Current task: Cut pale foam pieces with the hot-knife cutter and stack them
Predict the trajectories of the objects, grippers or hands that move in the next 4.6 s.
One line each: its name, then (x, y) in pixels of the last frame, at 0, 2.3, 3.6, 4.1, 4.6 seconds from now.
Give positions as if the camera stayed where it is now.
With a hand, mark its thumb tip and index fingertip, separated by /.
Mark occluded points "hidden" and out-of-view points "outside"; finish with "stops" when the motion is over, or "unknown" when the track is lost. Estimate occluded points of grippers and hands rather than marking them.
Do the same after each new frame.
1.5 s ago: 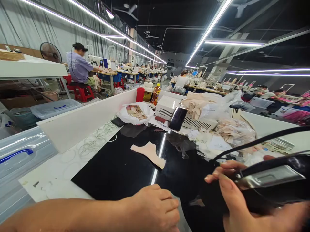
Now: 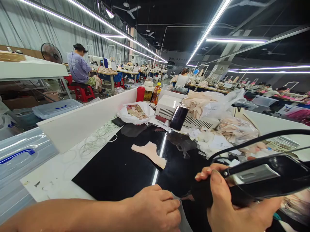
black hot-knife cutter: (251, 184) hidden outside outside (263, 225)
thin translucent grey shaped piece: (183, 218) (189, 231) (187, 225) (187, 228) (172, 211)
left hand: outside/(172, 215) outside/(178, 221) outside outside (149, 219)/(153, 198)

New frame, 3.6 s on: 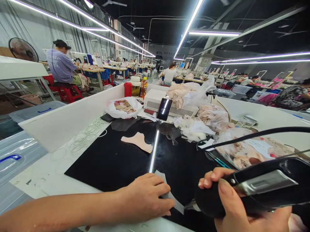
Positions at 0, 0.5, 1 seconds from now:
black hot-knife cutter: (254, 188) (228, 179) (205, 170)
thin translucent grey shaped piece: (169, 192) (169, 194) (156, 184)
left hand: (172, 214)/(169, 203) (171, 215)/(169, 202) (138, 193)/(141, 177)

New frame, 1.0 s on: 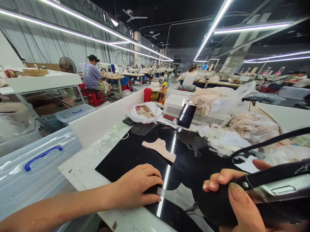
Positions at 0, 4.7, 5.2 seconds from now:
thin translucent grey shaped piece: (182, 197) (176, 194) (178, 191)
left hand: (161, 203)/(164, 186) (170, 207)/(170, 192) (166, 179)/(164, 179)

